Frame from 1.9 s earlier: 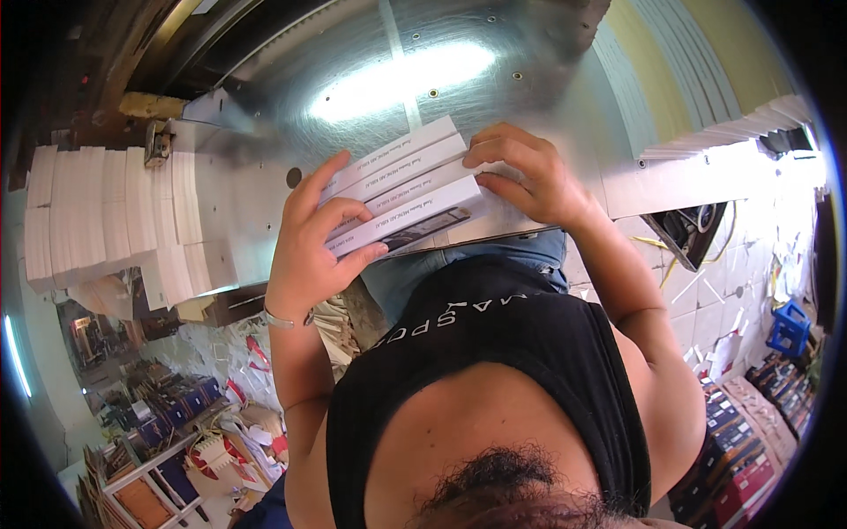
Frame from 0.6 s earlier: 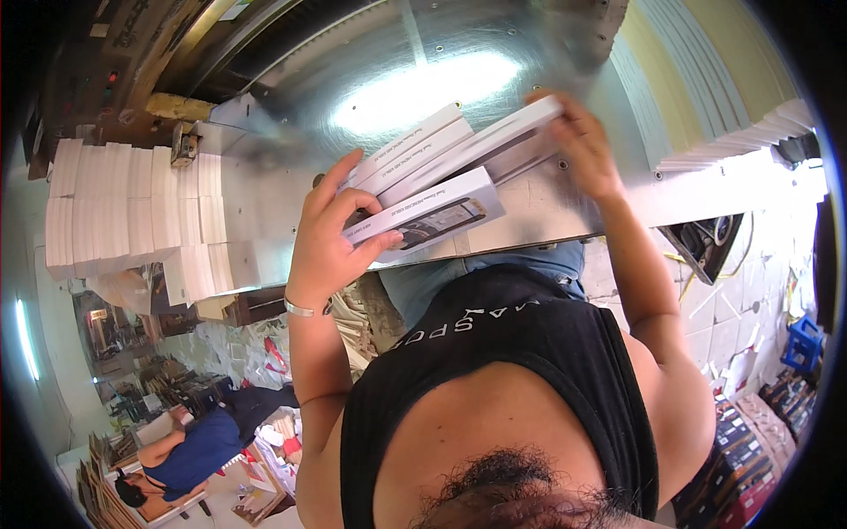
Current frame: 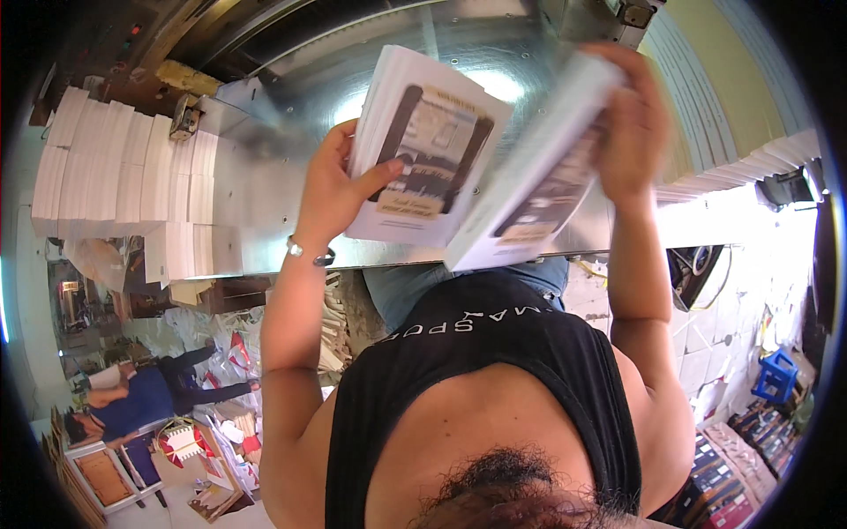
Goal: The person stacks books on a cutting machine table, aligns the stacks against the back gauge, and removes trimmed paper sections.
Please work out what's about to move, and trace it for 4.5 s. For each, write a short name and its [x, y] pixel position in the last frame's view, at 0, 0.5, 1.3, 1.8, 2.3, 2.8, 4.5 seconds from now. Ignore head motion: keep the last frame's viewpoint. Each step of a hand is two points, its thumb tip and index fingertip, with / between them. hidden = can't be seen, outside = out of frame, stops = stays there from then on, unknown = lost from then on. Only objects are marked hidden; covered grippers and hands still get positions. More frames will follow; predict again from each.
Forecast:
stack of white paperback books: [426, 148] [447, 203] [459, 141] [477, 157] [478, 165] [472, 173] [475, 166]
left hand: [397, 161]/[377, 126] [406, 188]/[418, 187] [368, 153]/[386, 130] [423, 200]/[418, 163] [438, 211]/[430, 179] [435, 217]/[429, 182] [455, 218]/[440, 156]
right hand: [618, 84]/[593, 55] [383, 135]/[382, 107] [520, 176]/[523, 143] [522, 210]/[548, 136] [518, 213]/[561, 147] [527, 209]/[564, 132] [527, 189]/[482, 119]

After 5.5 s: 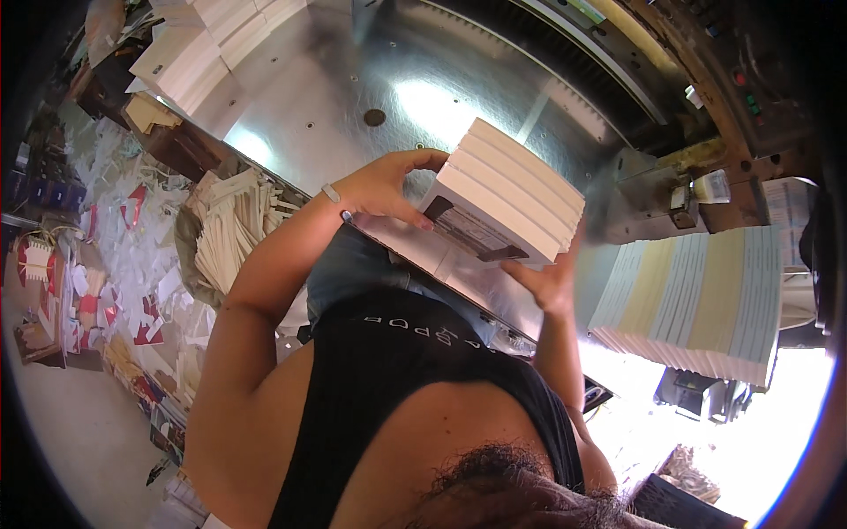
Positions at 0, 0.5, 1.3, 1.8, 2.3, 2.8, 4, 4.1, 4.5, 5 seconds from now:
stack of white paperback books: [503, 196] [505, 194] [546, 231] [524, 74] [454, 1] outside outside outside stops
left hand: [427, 222]/[455, 159] [434, 222]/[459, 160] [559, 197]/[552, 201] [432, 13]/[414, 20] unknown
right hand: [503, 248]/[535, 199] [554, 255]/[562, 159] [581, 286]/[576, 266] [568, 99]/[560, 103] [494, 1]/[488, 6] outside/[487, 3] [466, 194]/[510, 152] [470, 194]/[517, 154] [685, 333]/[717, 393] [718, 344]/[744, 405]

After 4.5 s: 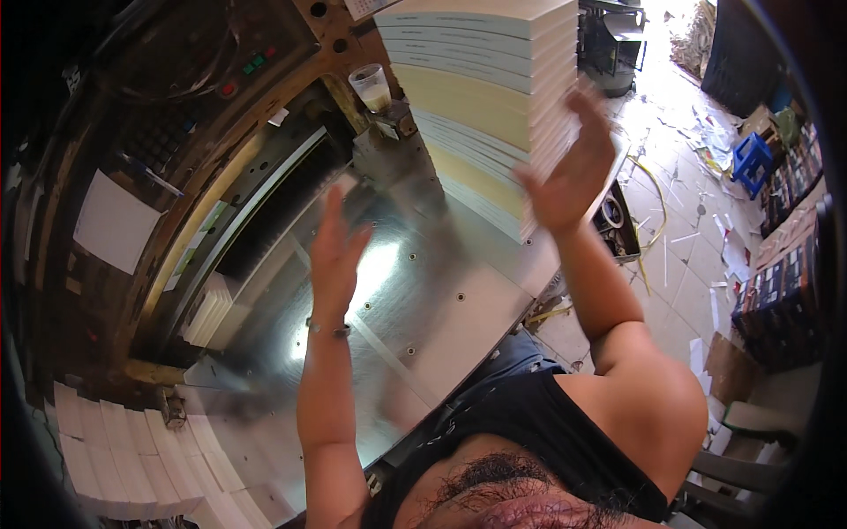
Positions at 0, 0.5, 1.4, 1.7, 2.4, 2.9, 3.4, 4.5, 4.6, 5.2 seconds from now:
stack of white paperback books: [479, 40] [479, 40] [466, 58] [466, 105] [371, 318] [384, 341] [358, 373] [353, 372] [359, 366] [376, 346]
left hand: [369, 222]/[335, 186] [554, 194]/[478, 105] [439, 97]/[417, 37] [431, 160]/[383, 82] [378, 396]/[323, 364] [394, 401]/[341, 380] [393, 404]/[341, 385] [366, 434]/[289, 396] [374, 429]/[314, 393] [366, 386]/[324, 353]
right hand: [504, 160]/[582, 97] [528, 85]/[604, 22] [532, 152]/[595, 79] [544, 179]/[608, 127] [422, 280]/[400, 252] [428, 327]/[399, 264] [391, 356]/[332, 341] [421, 371]/[394, 352] [429, 369]/[398, 349] [436, 337]/[407, 284]

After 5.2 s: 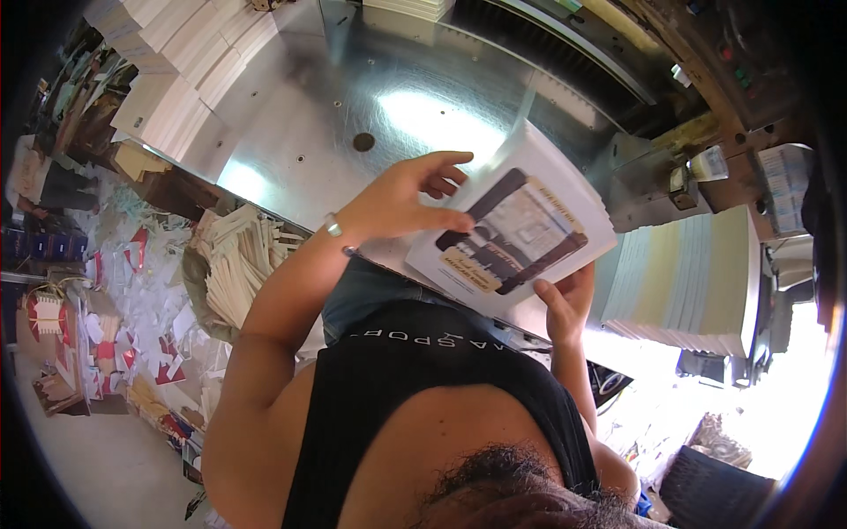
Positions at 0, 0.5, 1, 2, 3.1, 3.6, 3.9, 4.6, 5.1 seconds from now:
stack of white paperback books: [516, 225] [549, 280] [540, 259] [487, 28] stops
stack of white paperback books: [732, 280] [732, 280] [732, 280] [732, 280] [732, 280] [732, 280] [732, 280] [721, 279] [604, 239]
left hand: [469, 225]/[469, 157] [549, 250]/[524, 247] [554, 204]/[544, 191] [438, 52]/[445, 61] [435, 59]/[433, 59] [626, 348]/[678, 298] [627, 371]/[679, 310] [593, 282]/[617, 269] [510, 185]/[520, 143]
right hand: [534, 281]/[563, 231] [573, 314]/[565, 303] [567, 298]/[578, 284] [506, 6]/[499, 33] [539, 268]/[576, 239] [684, 324]/[730, 377] [684, 323]/[726, 379] [701, 282]/[733, 266] [651, 378]/[727, 332]

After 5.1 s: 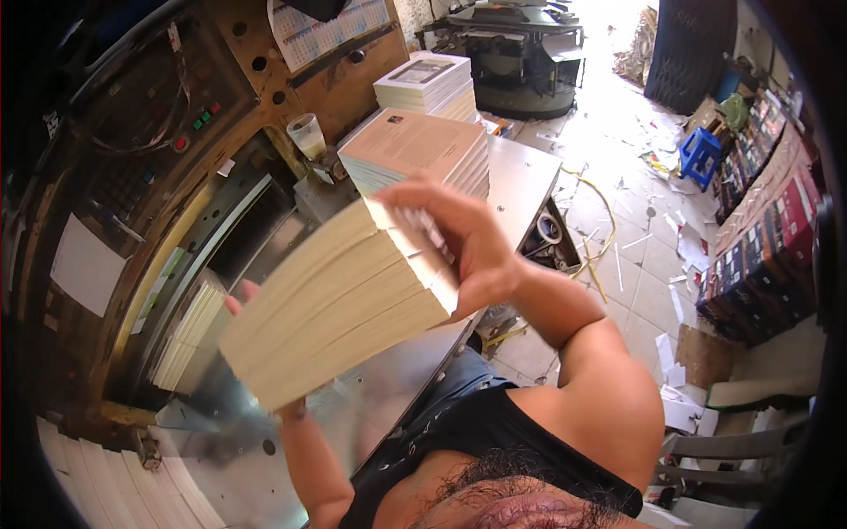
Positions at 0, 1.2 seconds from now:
stack of white paperback books: [337, 304] [358, 361]
left hand: [314, 352]/[287, 327] [364, 416]/[319, 387]
right hand: [425, 315]/[378, 200] [394, 347]/[317, 303]

